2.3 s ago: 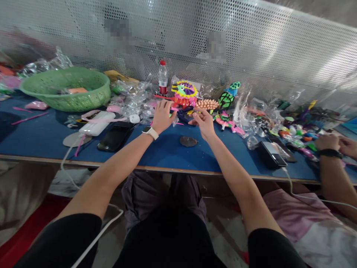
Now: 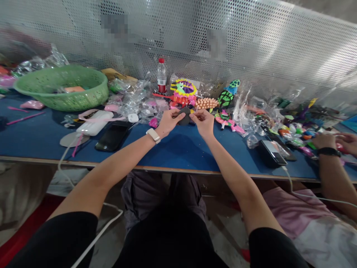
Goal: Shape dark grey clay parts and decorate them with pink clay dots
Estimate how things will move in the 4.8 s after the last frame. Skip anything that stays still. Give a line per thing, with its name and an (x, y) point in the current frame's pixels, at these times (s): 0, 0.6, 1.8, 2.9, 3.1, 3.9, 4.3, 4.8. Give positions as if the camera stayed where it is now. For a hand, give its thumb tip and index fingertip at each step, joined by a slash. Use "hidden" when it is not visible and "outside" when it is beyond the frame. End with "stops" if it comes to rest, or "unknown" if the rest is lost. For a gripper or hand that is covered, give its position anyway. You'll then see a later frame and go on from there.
left hand: (188, 113)/(184, 116) (188, 116)/(182, 113) (186, 116)/(188, 112) (182, 107)/(180, 104) (182, 107)/(180, 105) (185, 109)/(183, 106) (183, 107)/(183, 109) (189, 117)/(183, 117)
right hand: (188, 112)/(193, 116) (188, 114)/(187, 115) (189, 115)/(186, 114) (187, 113)/(185, 115) (188, 112)/(186, 117) (193, 109)/(189, 110) (191, 111)/(190, 105) (192, 110)/(190, 107)

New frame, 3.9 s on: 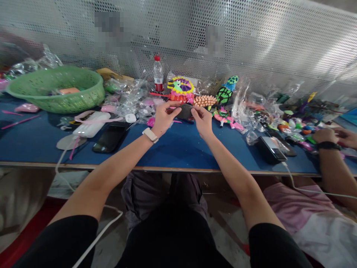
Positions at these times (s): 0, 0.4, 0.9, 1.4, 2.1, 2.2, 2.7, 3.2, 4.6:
dark grey clay piece: (185, 112) (186, 112) (188, 116) (179, 123) (181, 122) (182, 120) (190, 113) (189, 116) (186, 119)
left hand: (183, 107)/(181, 105) (180, 105)/(181, 107) (187, 116)/(181, 116) (170, 102)/(181, 108) (173, 100)/(185, 108) (172, 100)/(184, 107) (187, 112)/(184, 112) (186, 111)/(185, 115) (191, 116)/(187, 118)
right hand: (191, 107)/(187, 108) (189, 109)/(188, 103) (190, 108)/(188, 105) (175, 118)/(174, 116) (170, 128)/(175, 117) (172, 127)/(176, 116) (182, 118)/(185, 106) (179, 120)/(184, 108) (178, 124)/(182, 108)

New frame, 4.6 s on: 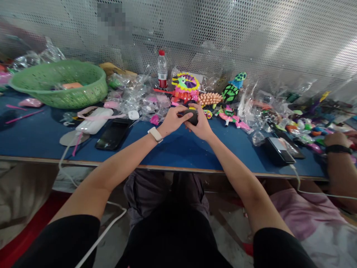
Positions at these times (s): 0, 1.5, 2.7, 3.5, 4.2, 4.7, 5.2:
left hand: (196, 114)/(191, 116) (191, 110)/(188, 111) (188, 107)/(185, 117) (191, 115)/(187, 118) (193, 119)/(192, 115) (194, 122)/(195, 114) (188, 123)/(186, 122)
right hand: (182, 122)/(186, 105) (192, 109)/(190, 111) (188, 111)/(187, 111) (186, 112)/(188, 114) (198, 105)/(195, 109) (200, 104)/(197, 108) (189, 111)/(194, 111)

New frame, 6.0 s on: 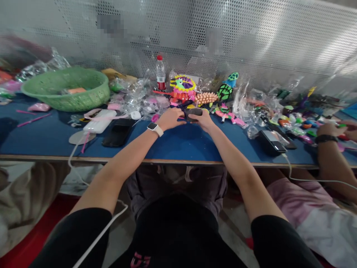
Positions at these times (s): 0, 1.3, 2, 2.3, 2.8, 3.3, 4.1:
dark grey clay piece: (194, 115) (191, 132) stops
small clear plastic clay bag: hidden (186, 112) (185, 112) (184, 112) (187, 112) (176, 104) (158, 102)
left hand: (184, 122)/(183, 119) (186, 116)/(185, 106) (180, 108)/(178, 106) (179, 110)/(178, 109) (183, 114)/(177, 119) (171, 106)/(171, 109) (149, 101)/(151, 102)
right hand: (185, 116)/(189, 112) (183, 111)/(189, 108) (186, 109)/(190, 113) (187, 108)/(189, 113) (190, 110)/(192, 113) (189, 111)/(191, 108) (188, 113)/(190, 115)

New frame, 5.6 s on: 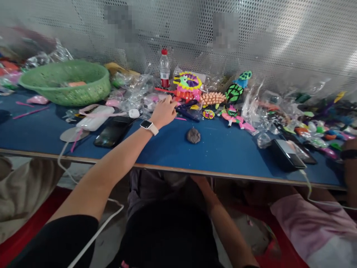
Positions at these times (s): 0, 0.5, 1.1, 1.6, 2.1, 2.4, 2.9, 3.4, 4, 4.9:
dark navy clay packet: (189, 113) (189, 113) (189, 113) (189, 113) (183, 110) (182, 100) (179, 103) (180, 104) (184, 102) (191, 112)
left hand: (172, 110)/(176, 109) (175, 115)/(177, 116) (175, 117)/(178, 113) (172, 115)/(176, 117) (175, 119)/(178, 120) (176, 104)/(174, 98) (180, 99)/(177, 95) (178, 96)/(180, 97) (176, 97)/(176, 100) (172, 114)/(177, 112)

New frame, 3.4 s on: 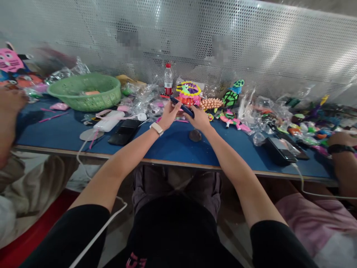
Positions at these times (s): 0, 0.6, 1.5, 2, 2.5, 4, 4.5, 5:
dark navy clay packet: (183, 107) (187, 105) (192, 114) stops
left hand: (181, 101)/(182, 102) (179, 102)/(178, 105) (175, 118)/(179, 116) (174, 115)/(176, 116) (174, 115)/(174, 115) (171, 114)/(172, 115) (170, 111)/(165, 114) (173, 115)/(172, 118)
right hand: (184, 113)/(186, 109) (190, 106)/(195, 114) (193, 111)/(199, 112) (192, 114)/(201, 107) (194, 115)/(201, 107) (192, 114)/(198, 107) (193, 112)/(199, 109) (188, 115)/(191, 106)

